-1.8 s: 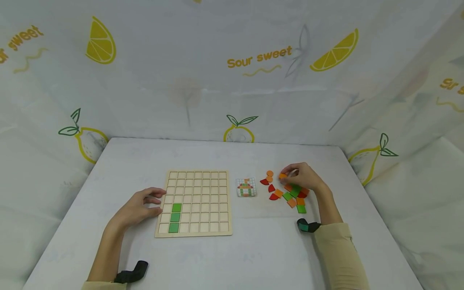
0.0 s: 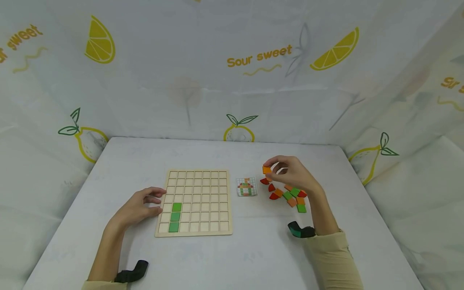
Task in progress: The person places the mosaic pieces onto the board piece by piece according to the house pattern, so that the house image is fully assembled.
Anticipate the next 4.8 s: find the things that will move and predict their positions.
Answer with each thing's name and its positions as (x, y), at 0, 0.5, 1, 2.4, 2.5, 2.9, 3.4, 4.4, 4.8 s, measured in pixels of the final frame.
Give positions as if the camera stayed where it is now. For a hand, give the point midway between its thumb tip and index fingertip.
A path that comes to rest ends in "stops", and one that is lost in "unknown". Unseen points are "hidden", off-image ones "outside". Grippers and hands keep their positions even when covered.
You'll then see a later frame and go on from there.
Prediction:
orange square tile: (267, 170) (253, 174) (233, 179) (187, 207) (186, 209) (182, 215) (183, 219) (185, 226) (184, 227)
right hand: (271, 173) (258, 177) (237, 183) (191, 211) (189, 212) (185, 220) (186, 224) (191, 229) (189, 228)

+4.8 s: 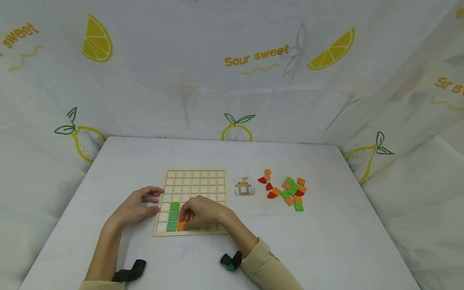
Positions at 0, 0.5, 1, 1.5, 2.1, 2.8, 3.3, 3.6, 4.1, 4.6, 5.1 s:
right hand: (187, 227) (190, 223) (205, 207) (226, 191) (258, 175) (289, 172) (306, 175) (310, 179) (310, 182) stops

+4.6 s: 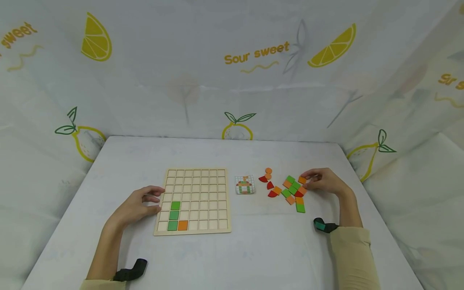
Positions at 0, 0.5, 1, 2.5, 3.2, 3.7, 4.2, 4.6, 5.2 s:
orange square tile: (302, 180) (302, 179) (301, 176) (249, 174) (219, 185) (199, 201) (192, 215) (193, 220) (193, 225)
right hand: (309, 183) (309, 182) (308, 178) (255, 179) (224, 188) (204, 204) (197, 218) (198, 224) (201, 226)

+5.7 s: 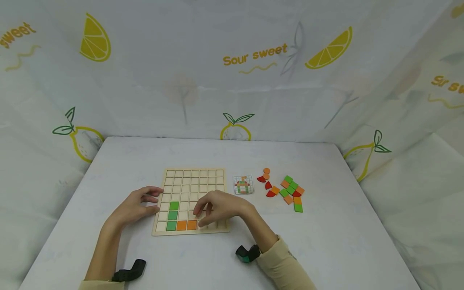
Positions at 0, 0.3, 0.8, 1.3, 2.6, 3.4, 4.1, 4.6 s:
right hand: (203, 223) (211, 211) (235, 189) (262, 176) (294, 177) (295, 177) (294, 178) (292, 174)

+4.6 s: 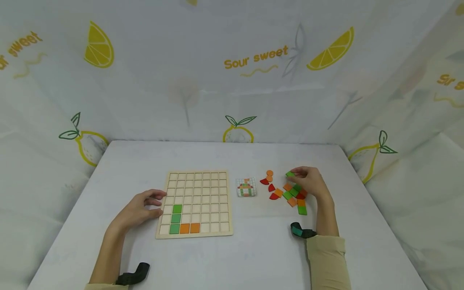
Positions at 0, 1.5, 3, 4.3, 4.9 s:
green square tile: (290, 174) (230, 187) (205, 205) stops
right hand: (296, 176) (235, 190) (210, 209) (218, 203) (250, 183)

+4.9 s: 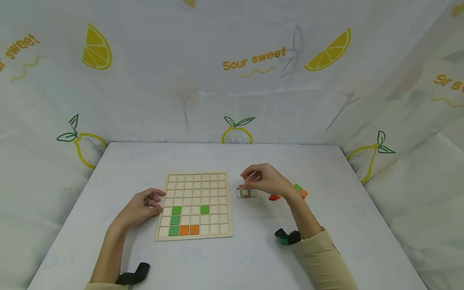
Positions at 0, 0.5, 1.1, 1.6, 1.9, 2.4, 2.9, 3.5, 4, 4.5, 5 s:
green square tile: (298, 188) (298, 188) (298, 188) (297, 187) (296, 184) (296, 184) (296, 184) (292, 181) (279, 178) (265, 178) (246, 181)
right hand: (249, 184) (275, 177) (299, 181) (302, 187) (302, 185) (301, 186) (302, 186) (298, 184) (285, 181) (272, 181) (252, 184)

